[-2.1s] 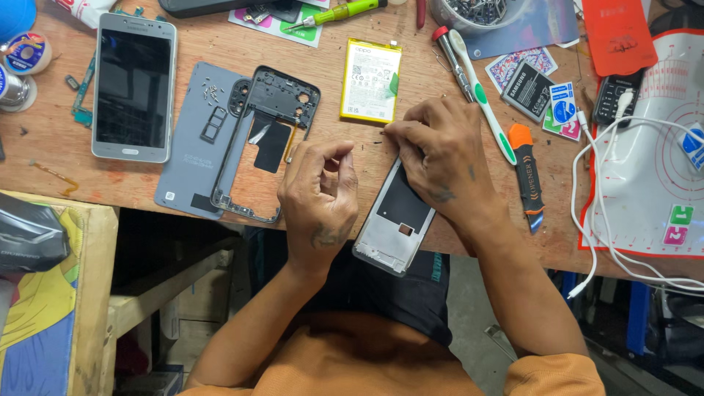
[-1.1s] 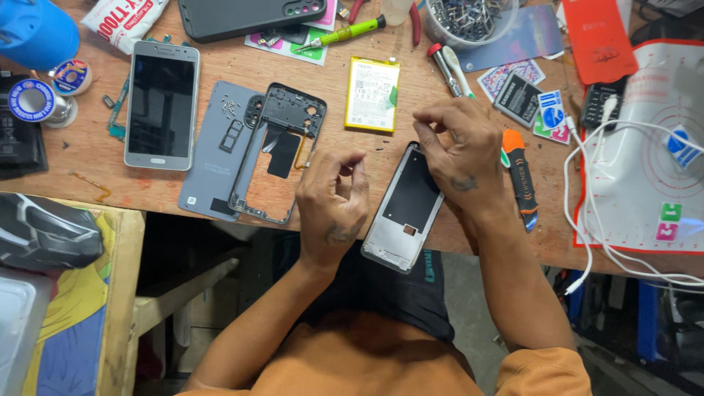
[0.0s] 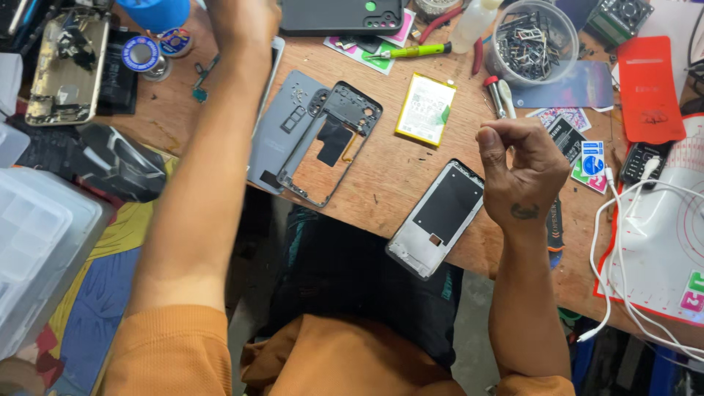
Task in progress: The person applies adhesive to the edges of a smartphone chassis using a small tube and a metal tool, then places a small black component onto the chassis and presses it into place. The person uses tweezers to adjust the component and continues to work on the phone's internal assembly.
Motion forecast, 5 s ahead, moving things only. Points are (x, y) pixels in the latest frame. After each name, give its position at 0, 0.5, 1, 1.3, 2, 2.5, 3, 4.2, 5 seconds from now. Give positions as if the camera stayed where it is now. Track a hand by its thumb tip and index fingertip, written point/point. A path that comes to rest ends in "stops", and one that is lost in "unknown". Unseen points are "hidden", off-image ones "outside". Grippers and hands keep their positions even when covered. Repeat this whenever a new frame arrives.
white and red adhesive tube: hidden hidden (438, 58) (450, 197) (464, 210) (463, 209) (459, 207) (458, 208) (475, 216)
silver and black phone chassis: (437, 218) (437, 218) (437, 218) (450, 201) (449, 205) (448, 206) (449, 209) stops
metal tweezers: hidden (490, 125) (490, 125) (490, 125) (490, 125) (490, 125) (490, 125) (497, 135) (555, 153)
right hand: (484, 130)/(490, 129) (526, 112)/(528, 114) (491, 170)/(494, 158) (492, 161)/(492, 154) (477, 163)/(482, 157) (480, 154)/(483, 146) (480, 158)/(487, 151) (505, 132)/(517, 136) (544, 151)/(556, 149)

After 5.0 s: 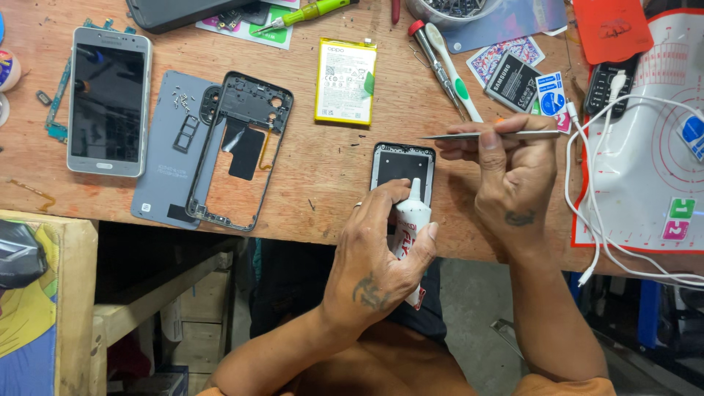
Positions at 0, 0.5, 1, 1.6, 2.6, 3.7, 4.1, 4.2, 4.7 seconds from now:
white and red adhesive tube: (410, 236) (411, 237) (412, 241) (409, 245) (404, 240) (403, 142) (354, 119) (365, 105) (401, 190)
metal tweezers: (493, 135) (484, 133) (482, 143) (470, 147) (444, 140) (476, 160) (479, 141) (458, 142) (443, 140)
left hand: (431, 228)/(406, 186) (431, 228)/(406, 188) (431, 232)/(407, 192) (424, 237)/(404, 180) (417, 234)/(402, 179) (443, 141)/(419, 119) (391, 112)/(371, 105) (399, 99)/(383, 73) (401, 197)/(412, 158)
right hand: (484, 129)/(497, 124) (475, 127)/(488, 122) (468, 137)/(485, 132) (466, 146)/(484, 145) (456, 148)/(444, 133) (470, 163)/(472, 148) (477, 152)/(478, 134) (468, 154)/(465, 140) (457, 155)/(452, 142)

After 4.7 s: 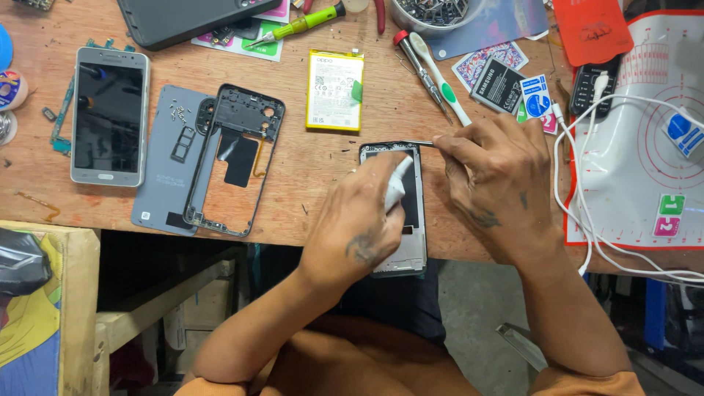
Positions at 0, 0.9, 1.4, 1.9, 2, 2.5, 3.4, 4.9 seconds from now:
white and red adhesive tube: (393, 192) (406, 217) (404, 217) (403, 216) (403, 216) (403, 217) stops
left hand: (393, 199)/(402, 162) (400, 234)/(405, 181) (398, 233)/(402, 181) (395, 231)/(407, 181) (395, 231)/(405, 181) (396, 233)/(406, 183) stops
right hand: (447, 158)/(441, 145) (442, 147)/(444, 144) (452, 144)/(443, 142) (444, 149)/(443, 140) (445, 147)/(446, 139) (454, 144)/(440, 139) (445, 134)/(437, 140) (441, 151)/(433, 139)

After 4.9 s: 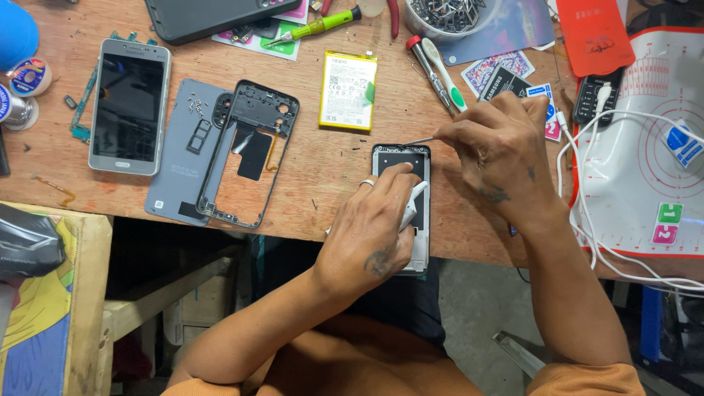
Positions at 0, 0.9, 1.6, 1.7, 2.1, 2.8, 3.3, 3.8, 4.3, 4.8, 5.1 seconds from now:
metal tweezers: (429, 139) (433, 139) (429, 139) (429, 140) (436, 139) (431, 142) (427, 141) (427, 139) (428, 138) (427, 148) (428, 156)
left hand: (403, 224)/(414, 182) (400, 228)/(413, 185) (397, 226)/(413, 188) (398, 226)/(413, 187) (399, 225)/(413, 187) (397, 226)/(414, 186) (397, 227)/(414, 186) (394, 228)/(413, 187) (397, 233)/(414, 190) stops
right hand: (448, 148)/(441, 136) (455, 145)/(445, 134) (452, 145)/(440, 138) (452, 145)/(441, 138) (459, 141)/(448, 132) (452, 147)/(443, 140) (448, 144)/(439, 138) (448, 146)/(439, 136) (446, 140)/(440, 137) (455, 141)/(440, 148) (451, 168)/(436, 158)

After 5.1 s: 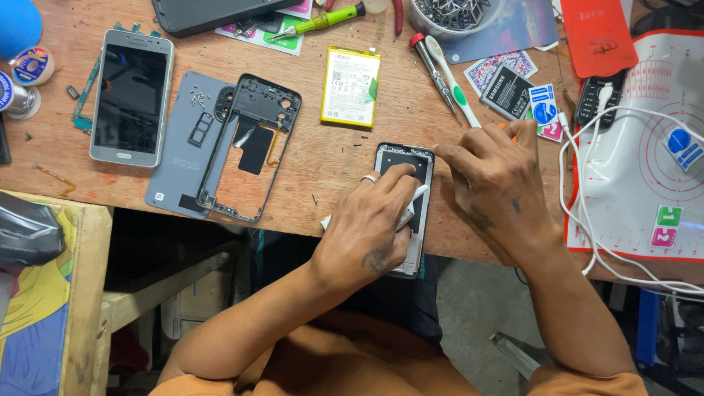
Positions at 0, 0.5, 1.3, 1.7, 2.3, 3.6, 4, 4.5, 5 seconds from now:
metal tweezers: (431, 151) (434, 149) (439, 152) (440, 152) (441, 142) (431, 112) stops
white and green toothbrush: (455, 89) (455, 89) (455, 89) (455, 89) (455, 89) (458, 85) (465, 136) (482, 141) (467, 141)
right hand: (453, 164)/(439, 153) (450, 160)/(446, 150) (461, 162)/(458, 155) (453, 157)/(450, 149) (464, 145)/(457, 140) (467, 94)/(475, 87) (468, 142)/(474, 135) (479, 147)/(490, 142) (471, 150)/(481, 146)

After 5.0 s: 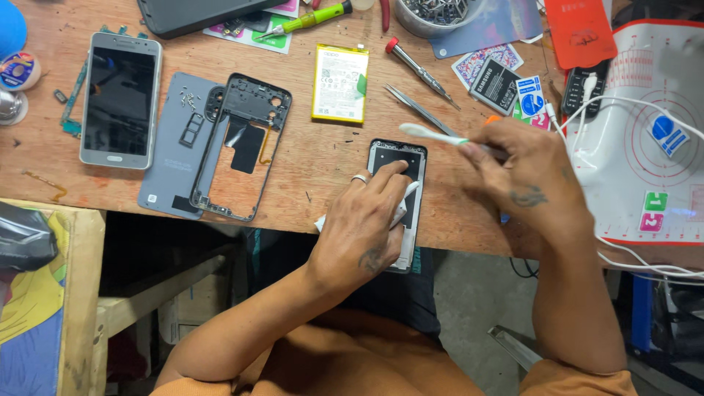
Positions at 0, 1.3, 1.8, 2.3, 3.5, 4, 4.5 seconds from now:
white and red adhesive tube: (397, 211) (399, 211) (399, 212) (401, 213) (420, 180) (451, 134) (457, 125)
metal tweezers: (424, 113) (424, 113) (424, 113) (434, 89) stops
white and green toothbrush: (460, 141) (445, 148) (458, 148) (474, 118) (422, 106) stops
left hand: (392, 224)/(407, 184) (393, 225)/(409, 184) (392, 224)/(408, 183) (398, 230)/(411, 181) (376, 176)/(381, 161) (385, 134)/(380, 134) (398, 132)/(391, 160)
right hand: (464, 150)/(474, 145) (454, 153)/(461, 147) (463, 151)/(474, 145) (479, 130)/(482, 119) (422, 178)/(422, 157) (458, 144)/(455, 114) (450, 132)/(451, 111)

